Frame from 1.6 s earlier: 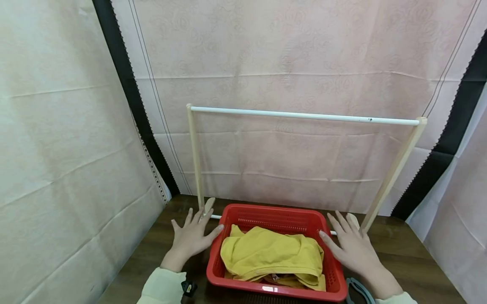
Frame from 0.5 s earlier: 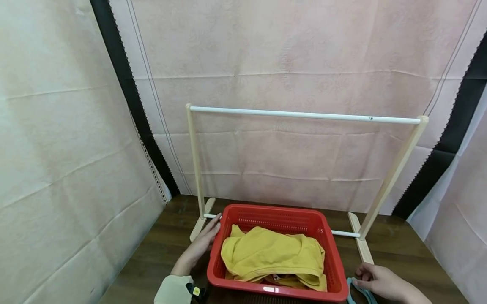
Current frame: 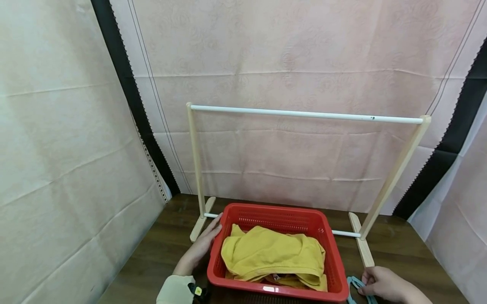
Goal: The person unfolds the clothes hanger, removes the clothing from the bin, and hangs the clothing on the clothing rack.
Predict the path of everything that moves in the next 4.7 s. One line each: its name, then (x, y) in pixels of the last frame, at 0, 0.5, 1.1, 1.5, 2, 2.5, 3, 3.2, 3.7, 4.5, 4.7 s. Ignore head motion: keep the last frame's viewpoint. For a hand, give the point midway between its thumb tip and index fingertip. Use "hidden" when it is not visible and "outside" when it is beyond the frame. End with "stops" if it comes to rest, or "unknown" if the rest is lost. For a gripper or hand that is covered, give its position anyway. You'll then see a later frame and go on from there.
light blue folding clothes hanger: (356, 282) (355, 272) (363, 226) (351, 217) (330, 207) (315, 203) (295, 200) (289, 199) (280, 199) stops
left hand: (221, 219) (220, 220) (221, 220) (221, 220) (219, 220) (217, 202) (264, 214) (272, 217) (268, 222) stops
right hand: (361, 287) (358, 278) (367, 233) (356, 222) (333, 212) (319, 208) (300, 206) (294, 207) (280, 217) stops

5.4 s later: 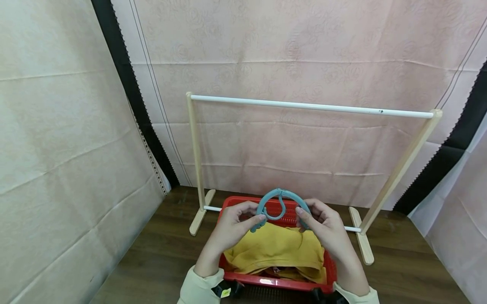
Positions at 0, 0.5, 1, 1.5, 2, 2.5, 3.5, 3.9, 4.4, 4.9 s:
light blue folding clothes hanger: (280, 193) (282, 196) (284, 192) (281, 190) (281, 196) (280, 209) (279, 229) (280, 224) (282, 207) (285, 203)
left hand: (264, 215) (254, 210) (246, 202) (237, 196) (235, 195) (236, 196) (242, 199) (240, 199) (239, 199) (244, 204)
right hand: (296, 210) (304, 208) (310, 207) (318, 203) (319, 205) (319, 213) (315, 218) stops

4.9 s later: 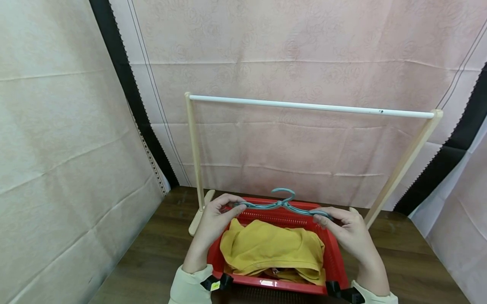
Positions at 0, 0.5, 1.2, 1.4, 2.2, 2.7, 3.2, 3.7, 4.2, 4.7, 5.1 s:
light blue folding clothes hanger: (284, 203) (282, 203) (281, 201) (281, 200) (281, 196) (275, 194) (273, 187) (278, 178) (279, 174) (280, 172) (275, 173)
left hand: (243, 205) (242, 206) (233, 199) (229, 196) (224, 196) (216, 192) (216, 190) (221, 190) (224, 190) (227, 191) (221, 190)
right hand: (313, 218) (313, 218) (315, 217) (315, 215) (322, 200) (327, 197) (333, 196) (335, 195) (335, 197) (337, 197) (330, 195)

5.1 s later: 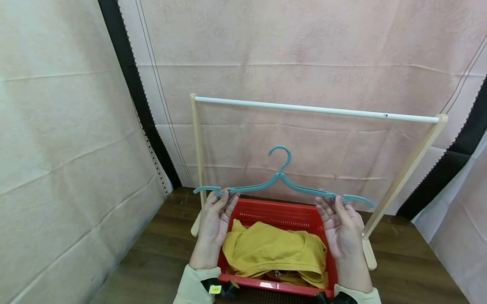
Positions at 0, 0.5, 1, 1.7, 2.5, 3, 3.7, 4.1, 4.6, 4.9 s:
light blue folding clothes hanger: (279, 175) (284, 183) (307, 207) (324, 206) (328, 208) (345, 221) (342, 239) (339, 229) (333, 228) (326, 226)
left hand: (225, 191) (228, 192) (248, 201) (250, 217) (242, 247) (238, 220) (238, 216) (246, 215) (252, 221) (254, 222)
right hand: (334, 198) (323, 205) (304, 210) (319, 209) (323, 210) (342, 225) (341, 241) (337, 234) (330, 233) (323, 232)

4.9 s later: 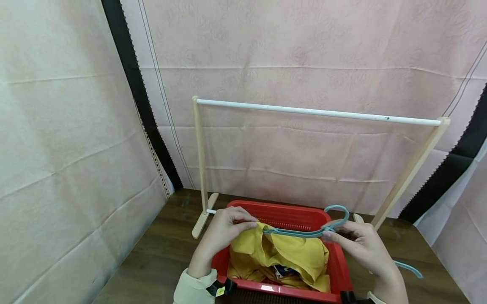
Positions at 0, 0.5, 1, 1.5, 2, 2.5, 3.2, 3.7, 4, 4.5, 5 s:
light blue folding clothes hanger: (327, 229) (320, 225) (311, 222) (308, 223) (294, 224) (287, 225) (273, 208) (258, 201) (246, 196) (238, 197) (240, 205)
yellow printed T-shirt: (279, 252) (279, 251) (279, 251) (280, 252) (276, 252) (274, 252) (265, 250) (261, 246) (259, 243) (261, 243) (263, 242)
left hand: (256, 224) (260, 220) (264, 220) (267, 225) (277, 229) (279, 226) (268, 215) (255, 209) (244, 206) (236, 204) (237, 210)
right hand: (325, 235) (317, 232) (307, 228) (305, 229) (290, 228) (280, 225) (271, 233) (277, 249) (282, 255) (306, 238) (327, 229)

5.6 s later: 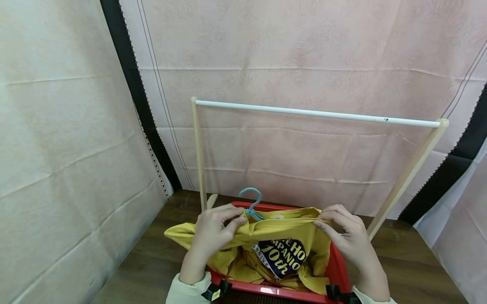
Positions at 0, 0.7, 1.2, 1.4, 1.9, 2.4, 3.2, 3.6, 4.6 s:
light blue folding clothes hanger: (250, 212) (248, 209) (246, 208) (247, 208) (249, 209) (253, 209) (259, 213) (260, 214) (262, 216)
yellow printed T-shirt: (263, 242) (264, 246) (263, 246) (264, 247) (265, 248) (266, 249) (267, 252) stops
left hand: (245, 216) (244, 214) (243, 214) (244, 214) (245, 214) (249, 215) (255, 219) stops
right hand: (313, 224) (313, 221) (317, 222) (318, 225) (316, 227) (315, 226) (305, 226) (291, 228) (299, 232)

